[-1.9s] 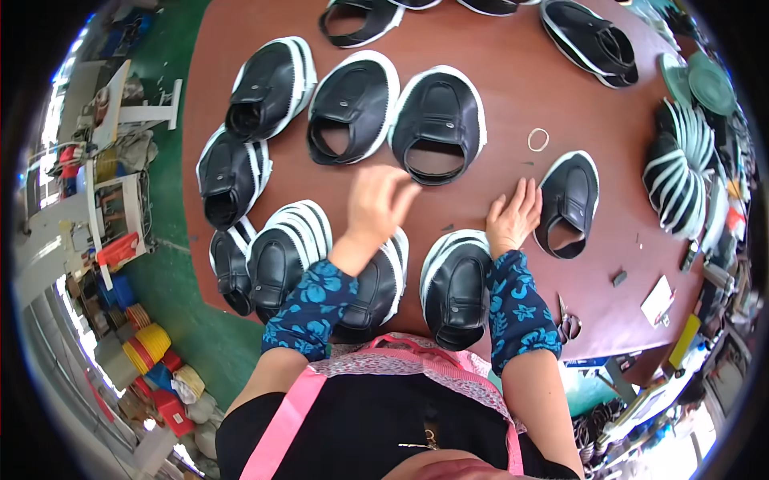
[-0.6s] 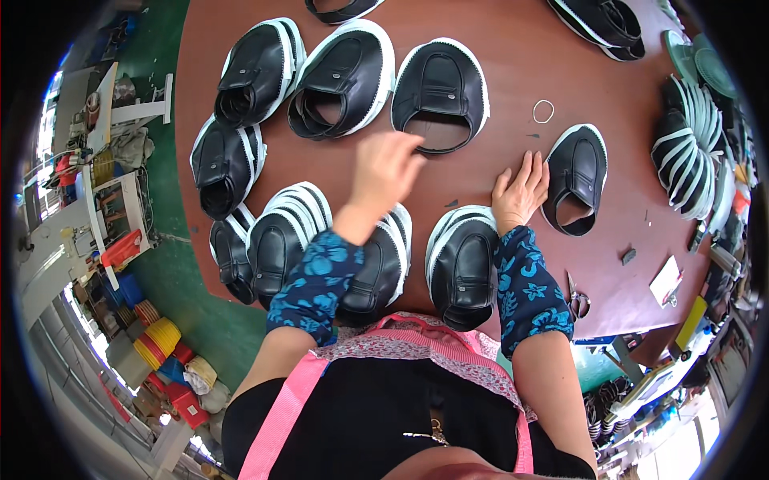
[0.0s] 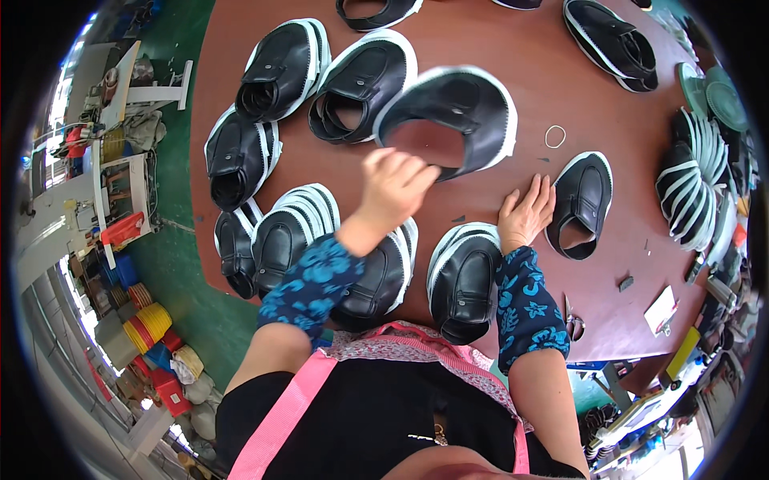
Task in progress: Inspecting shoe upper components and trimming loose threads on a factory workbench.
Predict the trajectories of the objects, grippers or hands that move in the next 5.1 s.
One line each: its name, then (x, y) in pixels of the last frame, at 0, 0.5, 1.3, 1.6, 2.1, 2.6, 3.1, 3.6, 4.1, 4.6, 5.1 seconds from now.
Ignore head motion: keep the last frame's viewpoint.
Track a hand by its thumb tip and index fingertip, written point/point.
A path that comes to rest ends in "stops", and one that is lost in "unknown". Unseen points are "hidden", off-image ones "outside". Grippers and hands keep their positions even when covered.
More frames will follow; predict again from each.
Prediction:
black shoe upper with white trim: (447, 122) (349, 84) (387, 160) stops
black shoe upper with white trim: (239, 157) (239, 157) (236, 159) (254, 180) (186, 212) (198, 143) (186, 147) (186, 147) hidden hidden hidden
black shoe upper with white trim: hidden hidden hidden hidden (240, 188) (240, 188) (231, 184) (218, 196) (206, 135) (195, 144) (195, 144)
black shoe upper with white trim: hidden hidden hidden hidden hidden hidden hidden hidden (257, 174) (256, 171) (241, 184)
left hand: (425, 179)/(434, 170) (364, 145)/(353, 132) (258, 192)/(239, 182) (279, 215)/(264, 201) (177, 222)/(181, 213) (213, 162)/(203, 156) (242, 197)/(253, 203) (225, 212)/(232, 220) (202, 130)/(208, 135) (261, 191)/(266, 192) (237, 211)/(232, 207)
right hand: (516, 192)/(538, 175) (511, 187)/(531, 170) (520, 186)/(539, 171) (522, 184)/(540, 169) (445, 200)/(478, 188) (445, 205)/(468, 191) (443, 205)/(477, 195) (445, 202)/(487, 201) stops

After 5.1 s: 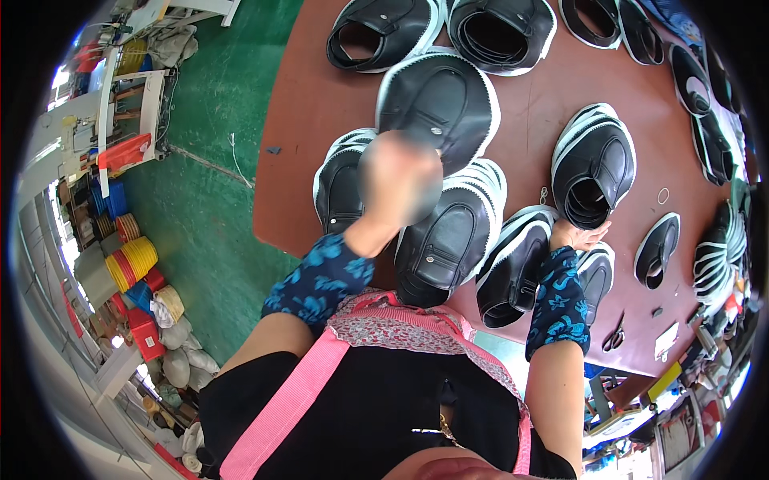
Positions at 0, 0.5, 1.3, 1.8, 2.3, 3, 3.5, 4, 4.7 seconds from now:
black shoe upper with white trim: (436, 118) (384, 33) hidden hidden hidden hidden hidden hidden hidden
black shoe upper with white trim: hidden (434, 107) (372, 33) (366, 34) hidden hidden hidden hidden hidden
black shoe upper with white trim: hidden hidden (434, 103) (437, 102) (343, 53) hidden hidden hidden hidden
stack of black shoe uppers: (501, 34) (501, 34) (501, 34) (501, 34) (501, 34) (431, 4) outside (553, 149) (628, 103)
left hand: (434, 151)/(414, 141) (358, 35)/(349, 35) (349, 14)/(350, 28) (430, 122)/(437, 128) (311, 66)/(319, 79) (475, 85)/(454, 44) (479, 46)/(458, 14) (554, 250)/(567, 222) (617, 204)/(597, 159)
right hand: (575, 203)/(610, 220) (573, 204)/(610, 218) (574, 198)/(611, 213) (573, 203)/(612, 215) (575, 204)/(611, 219) (565, 205)/(608, 212) (566, 189)/(604, 195) (601, 187)/(595, 181) (673, 188)/(696, 170)

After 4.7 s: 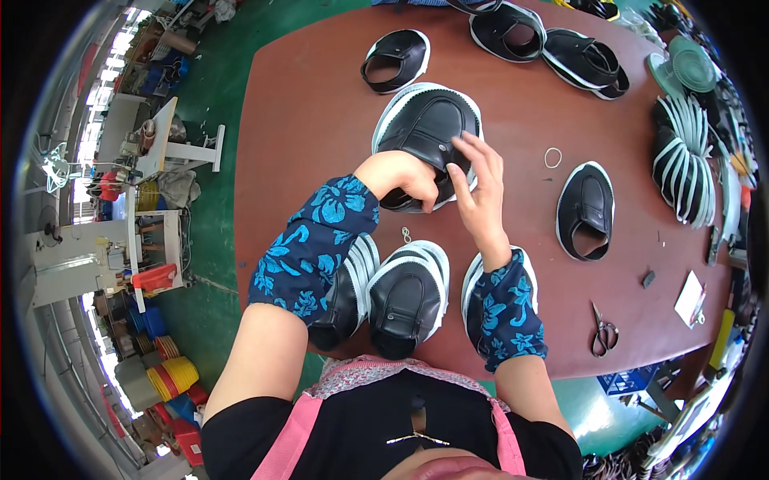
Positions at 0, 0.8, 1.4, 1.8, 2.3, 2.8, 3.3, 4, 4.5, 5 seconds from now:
stack of black shoe uppers: (427, 142) (428, 135) (438, 133) (440, 132) (437, 137) (429, 132) (455, 174) stops
pair of black shoe uppers: (312, 282) (312, 282) (312, 282) (312, 282) (312, 282) (312, 282) (312, 282) (332, 265) (328, 274) (317, 292)
left hand: (432, 210)/(419, 193) (444, 188)/(435, 170) (465, 180)/(444, 162) (475, 179)/(454, 166) (469, 178)/(453, 163) (467, 183)/(469, 180) (353, 283)/(350, 284) (358, 303)/(348, 297) (341, 305)/(337, 301) (343, 308)/(340, 304)
right hand: (450, 168)/(461, 140) (512, 159)/(504, 159) (480, 173)/(469, 164) (487, 171)/(464, 156) (479, 183)/(463, 172) (456, 158)/(461, 138) (453, 316)/(463, 306) (398, 307)/(404, 318) (406, 304)/(415, 317) (430, 295)/(427, 296)

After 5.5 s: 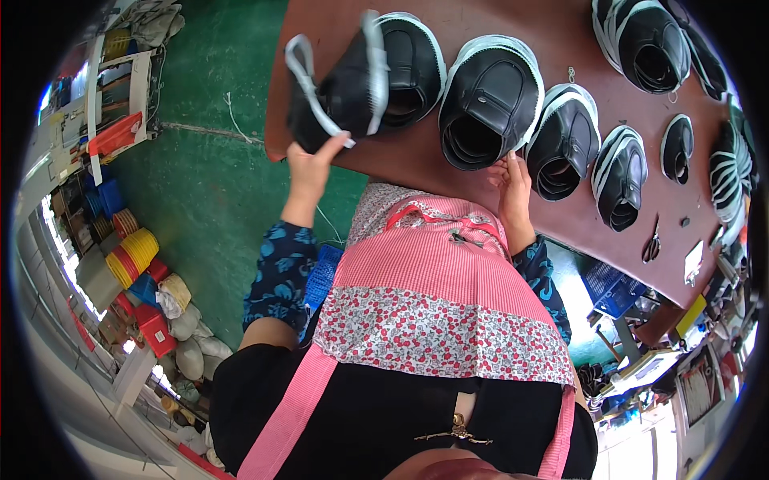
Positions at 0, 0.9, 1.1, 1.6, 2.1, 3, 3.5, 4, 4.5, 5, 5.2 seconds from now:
pair of black shoe uppers: (336, 90) (342, 99) (336, 100) (290, 36) (325, 21) stops
stack of black shoe uppers: (408, 70) (408, 70) (408, 70) (408, 70) (331, 84) (390, 83) (324, 113) (371, 110) (421, 118) (395, 102) (467, 117)
left hand: (345, 138)/(338, 121) (369, 147)/(358, 130) (366, 150)/(358, 133) (309, 70)/(294, 60) (329, 121)/(328, 102) (402, 140)/(390, 130) (320, 149)/(313, 127) (394, 159)/(377, 139) (414, 178)/(411, 148) (376, 154)/(362, 112) (440, 195)/(443, 164)
right hand: (513, 153)/(501, 155) (514, 150)/(501, 156) (513, 150)/(500, 156) (507, 154)/(492, 161) (514, 158)/(496, 161) (510, 153)/(493, 159) (513, 154)/(495, 159) (515, 155)/(498, 159) (509, 158)/(503, 159) (512, 156)/(519, 144) (512, 154)/(517, 143)

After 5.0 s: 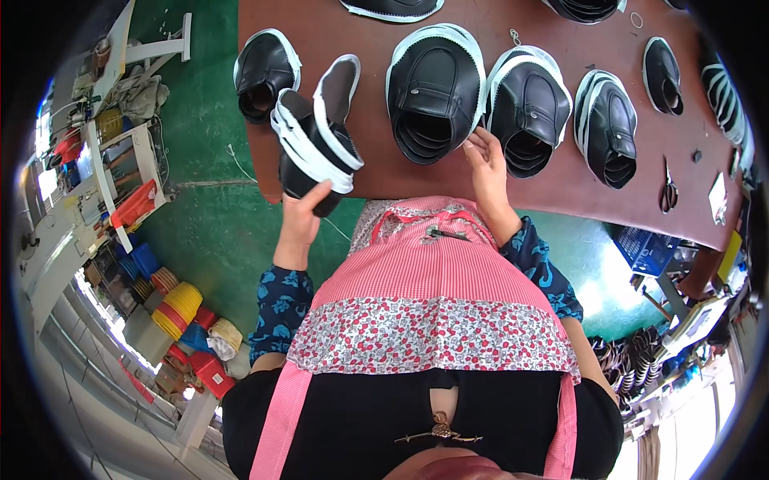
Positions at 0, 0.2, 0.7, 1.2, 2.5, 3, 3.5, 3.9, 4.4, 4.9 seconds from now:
stack of black shoe uppers: (317, 138) (380, 130) (308, 122) (314, 136) stops
stack of black shoe uppers: (435, 94) (435, 94) (435, 94) (444, 106) (376, 126) (368, 112) (399, 117) (368, 118) (365, 113) (459, 93)
left hand: (328, 184)/(310, 149) (398, 204)/(394, 174) (348, 181)/(339, 172) (414, 121)/(427, 132) (409, 175)/(403, 162) (393, 165)/(375, 139) (416, 180)/(400, 156) (390, 175)/(383, 153) (378, 169)/(366, 142) (460, 165)/(450, 161)
right hand: (468, 144)/(476, 128) (466, 141)/(472, 128) (481, 129)/(474, 128) (483, 129)/(470, 119) (492, 128)/(495, 114) (486, 124)/(485, 114) (452, 135)/(447, 127) (481, 117)/(477, 110) (487, 122)/(488, 109) (502, 178)/(496, 171)

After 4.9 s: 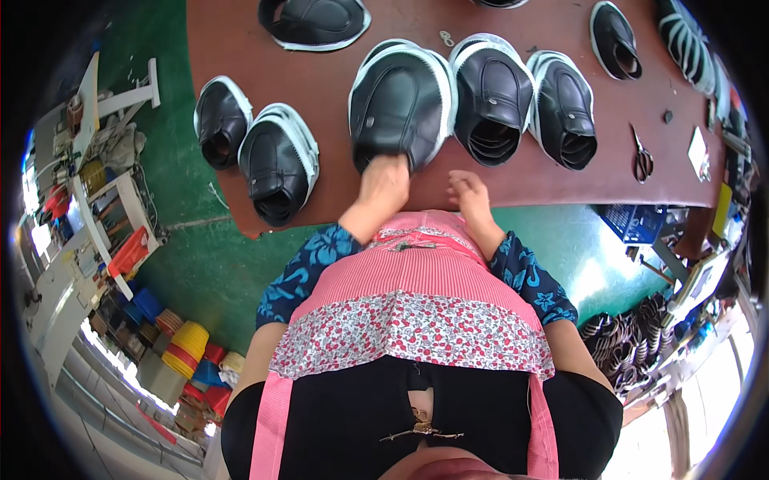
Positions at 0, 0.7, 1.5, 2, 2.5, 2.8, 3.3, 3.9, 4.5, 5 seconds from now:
stack of black shoe uppers: (400, 106) (335, 104) stops
black shoe upper with white trim: (491, 100) (469, 89) (390, 130) (429, 122) (300, 125) (310, 129) stops
black shoe upper with white trim: hidden hidden (486, 95) (486, 95) (476, 94) (479, 97) (594, 34) (586, 33) stops
black shoe upper with white trim: hidden hidden hidden hidden hidden hidden (488, 86) (426, 100) (418, 127) (412, 114)
black scissors: (640, 156) (640, 156) (640, 156) (640, 156) (640, 156) (640, 156) (640, 156) (640, 156) (640, 156) (619, 163)
left hand: (410, 173)/(400, 171) (479, 166)/(471, 154) (424, 154)/(416, 137) (472, 166)/(457, 152) (339, 165)/(319, 161) (461, 160)/(448, 145) (494, 156)/(489, 145) (453, 140)/(446, 128) (443, 180)/(422, 169) (477, 90)/(478, 95)
right hand: (456, 177)/(451, 172) (514, 136)/(507, 127) (500, 118)/(492, 119) (503, 121)/(497, 120) (502, 111)/(498, 118) (501, 117)/(494, 121) (630, 52)/(616, 45) (521, 152)/(519, 139) (631, 172)/(638, 165) (609, 171)/(613, 166)

